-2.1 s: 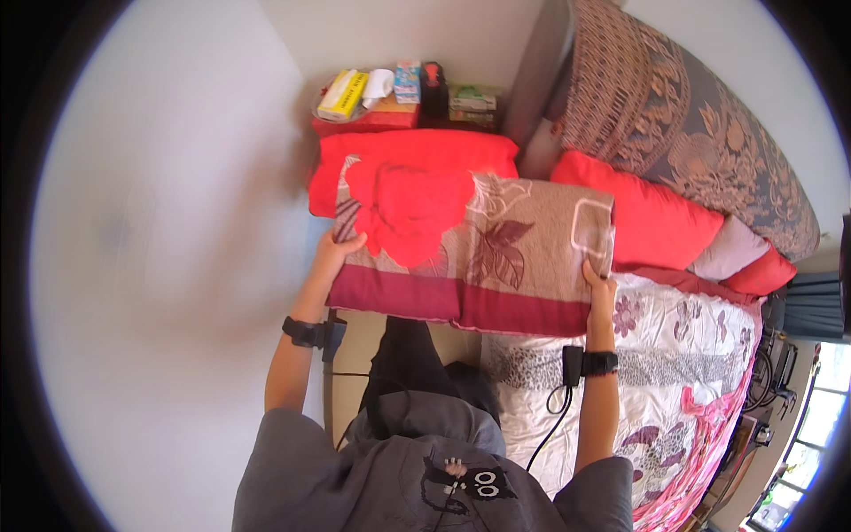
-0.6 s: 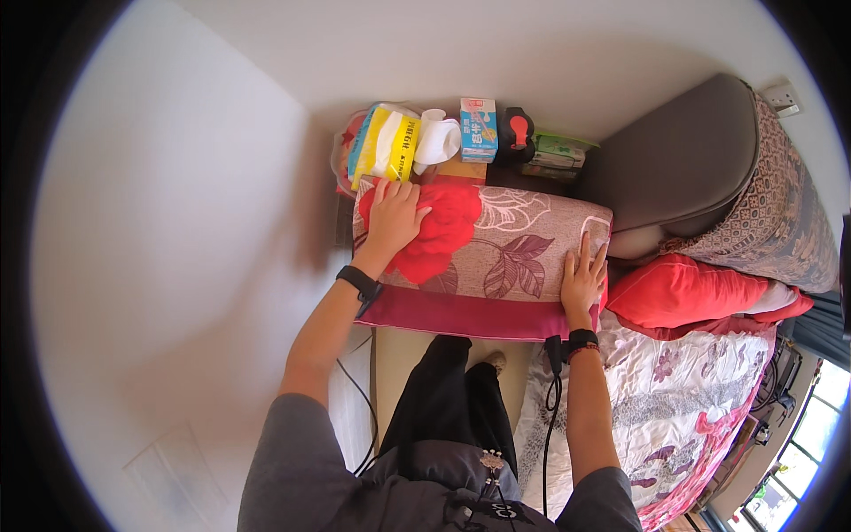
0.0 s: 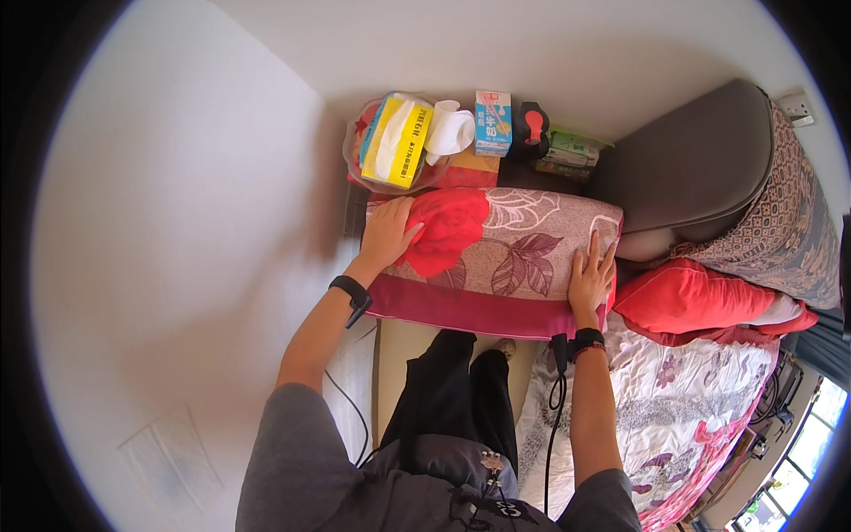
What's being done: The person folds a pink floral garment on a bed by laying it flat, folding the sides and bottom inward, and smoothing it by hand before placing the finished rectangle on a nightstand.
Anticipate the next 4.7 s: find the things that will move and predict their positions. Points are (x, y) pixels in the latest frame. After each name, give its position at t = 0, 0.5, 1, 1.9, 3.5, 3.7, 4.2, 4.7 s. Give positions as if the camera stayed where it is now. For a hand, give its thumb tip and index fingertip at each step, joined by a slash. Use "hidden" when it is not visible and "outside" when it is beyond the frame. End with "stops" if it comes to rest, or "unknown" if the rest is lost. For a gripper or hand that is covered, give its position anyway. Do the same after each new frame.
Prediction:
folded brown and maroon floral cloth: (492, 261) (494, 255) (499, 245) (666, 320) stops
pink checked floral sheet: (705, 468) (705, 468) (705, 468) (705, 468) (705, 468) (705, 468) (705, 468) (669, 508)
left hand: (420, 225)/(412, 199) (400, 223)/(365, 200) (446, 249)/(453, 231) outside outside outside (599, 495)/(608, 494) (606, 512)/(606, 502)
right hand: (579, 254)/(596, 235) (582, 252)/(599, 233) (590, 253)/(608, 229) (553, 455)/(550, 452) (528, 505)/(525, 502) (549, 520)/(548, 517) (595, 530)/(592, 529) outside

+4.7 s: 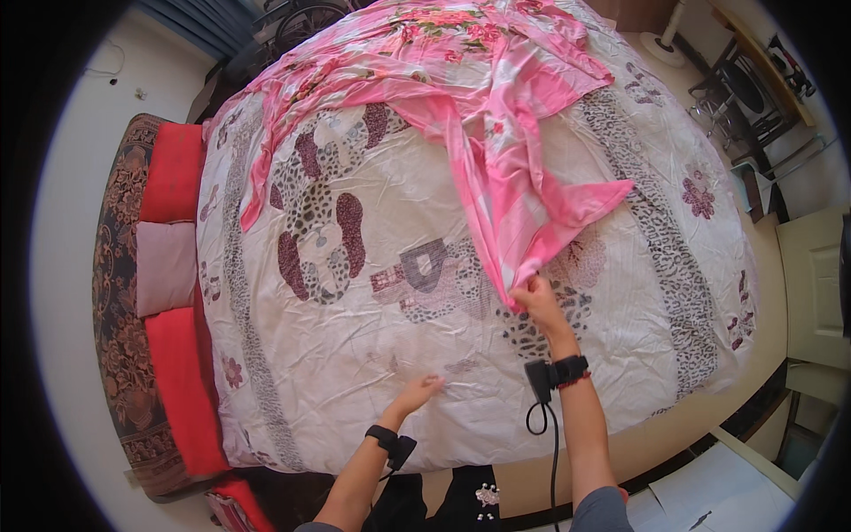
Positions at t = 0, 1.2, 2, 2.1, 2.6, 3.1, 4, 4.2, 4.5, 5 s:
pink checked floral sheet: (459, 86) (211, 429) (216, 435) (192, 446) (155, 473) (195, 461) (203, 508) (191, 510) (195, 497) (180, 529)
left hand: (439, 384)/(437, 376) outside (193, 383)/(197, 374) (170, 396)/(174, 387) outside outside outside outside (214, 513)/(218, 512) (153, 505)/(161, 497)
right hand: (518, 291)/(517, 286) outside outside outside outside outside unknown

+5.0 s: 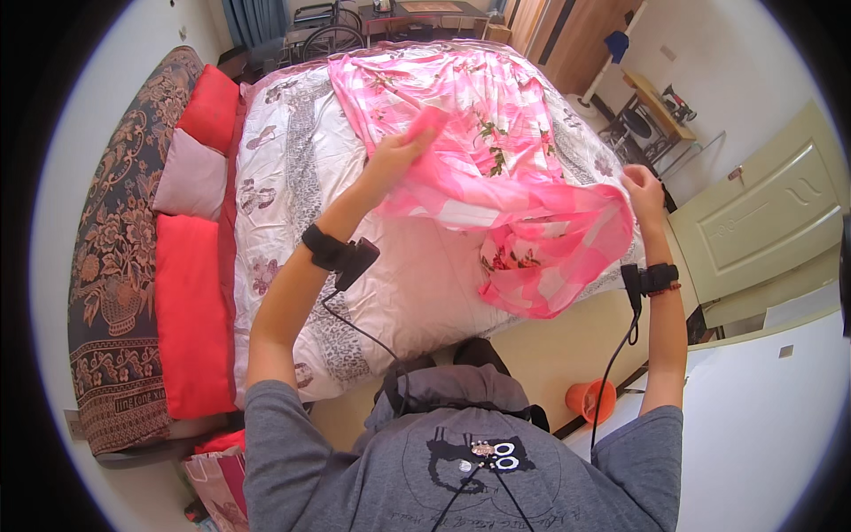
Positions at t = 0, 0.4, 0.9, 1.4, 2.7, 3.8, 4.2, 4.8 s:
pink checked floral sheet: (479, 166) (468, 163) (475, 168) (495, 181) (486, 188) (510, 219) (516, 184) (382, 117)
left hand: (438, 144)/(440, 150) (456, 197)/(465, 175) (493, 251)/(501, 227) (476, 246)/(481, 240) (512, 347)/(528, 315) (599, 402)/(611, 392) (586, 293)/(592, 277) (246, 185)/(252, 182)
right hand: (620, 181)/(623, 169) (487, 215)/(482, 196) (577, 238)/(556, 234) (633, 276)/(612, 277) (518, 345)/(507, 333) (564, 351)/(554, 353) (609, 287)/(602, 286) (397, 79)/(387, 72)

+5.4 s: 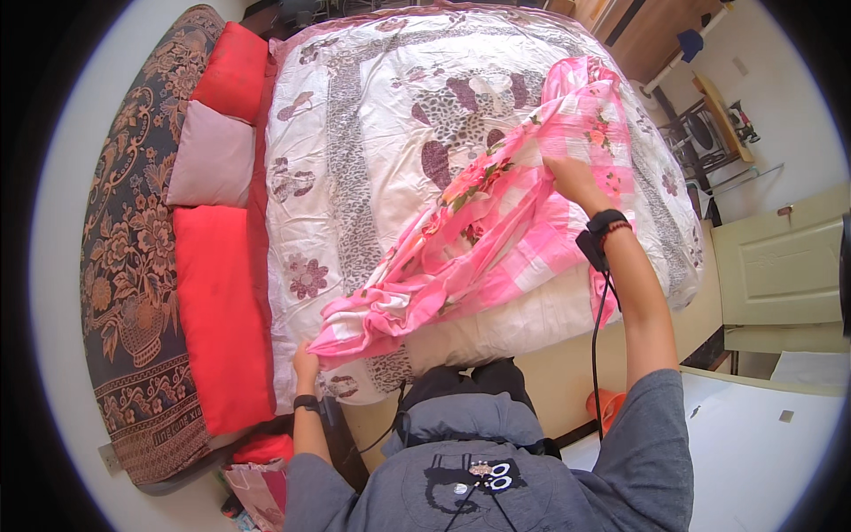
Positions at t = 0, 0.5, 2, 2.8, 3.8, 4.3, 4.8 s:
pink checked floral sheet: (492, 226) (454, 199) (500, 189) (515, 170) (506, 212) (506, 213) (542, 182)
left hand: (312, 351)/(314, 341) (315, 336)/(309, 334) (336, 329)/(338, 319) (319, 316)/(317, 312) (373, 338)/(372, 340) (371, 344)/(367, 344) (257, 365)/(247, 368)

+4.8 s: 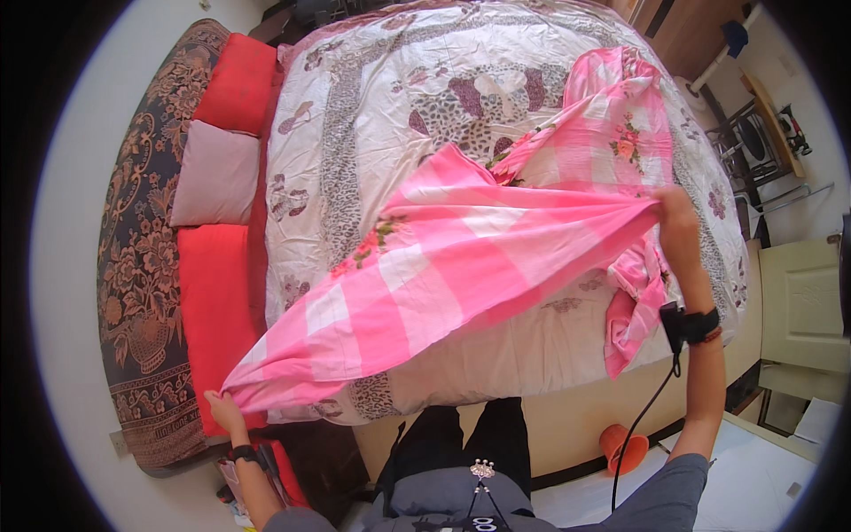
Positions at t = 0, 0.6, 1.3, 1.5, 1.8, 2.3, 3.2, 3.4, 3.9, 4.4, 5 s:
pink checked floral sheet: (492, 233) (417, 459) (277, 511) (295, 458) (336, 462) (372, 471) (365, 420) (373, 399) (397, 421) (337, 454) (344, 452)
left hand: (226, 392)/(218, 393) (249, 373)/(251, 364) (185, 395)/(188, 396) (215, 378)/(217, 378) (245, 380)/(252, 377) (284, 417)/(284, 404) (177, 339)/(175, 335) (174, 326)/(177, 328) (357, 417)/(352, 386) (415, 486)/(420, 473) (407, 477)/(419, 464)

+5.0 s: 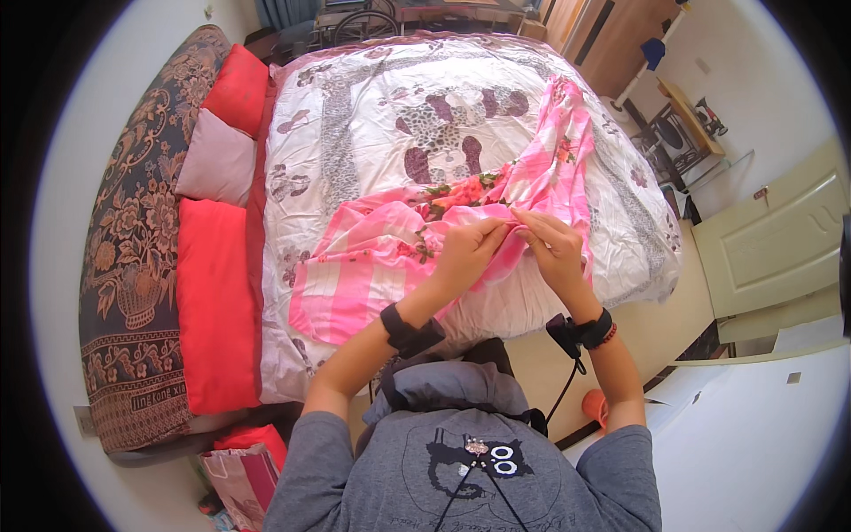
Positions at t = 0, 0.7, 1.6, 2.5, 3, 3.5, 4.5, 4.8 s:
pink checked floral sheet: (445, 233) (488, 209) (489, 240) (401, 257) (458, 217) (404, 126) (427, 181) (411, 204)
left hand: (504, 227)/(508, 221) (492, 235)/(497, 225) (383, 467)/(366, 456) unknown
right hand: (521, 229)/(518, 212) (517, 244)/(515, 230) (508, 249)/(502, 246) (468, 233)/(467, 235) (619, 51)/(620, 44) outside (451, 267)/(434, 260) (446, 264)/(441, 267)

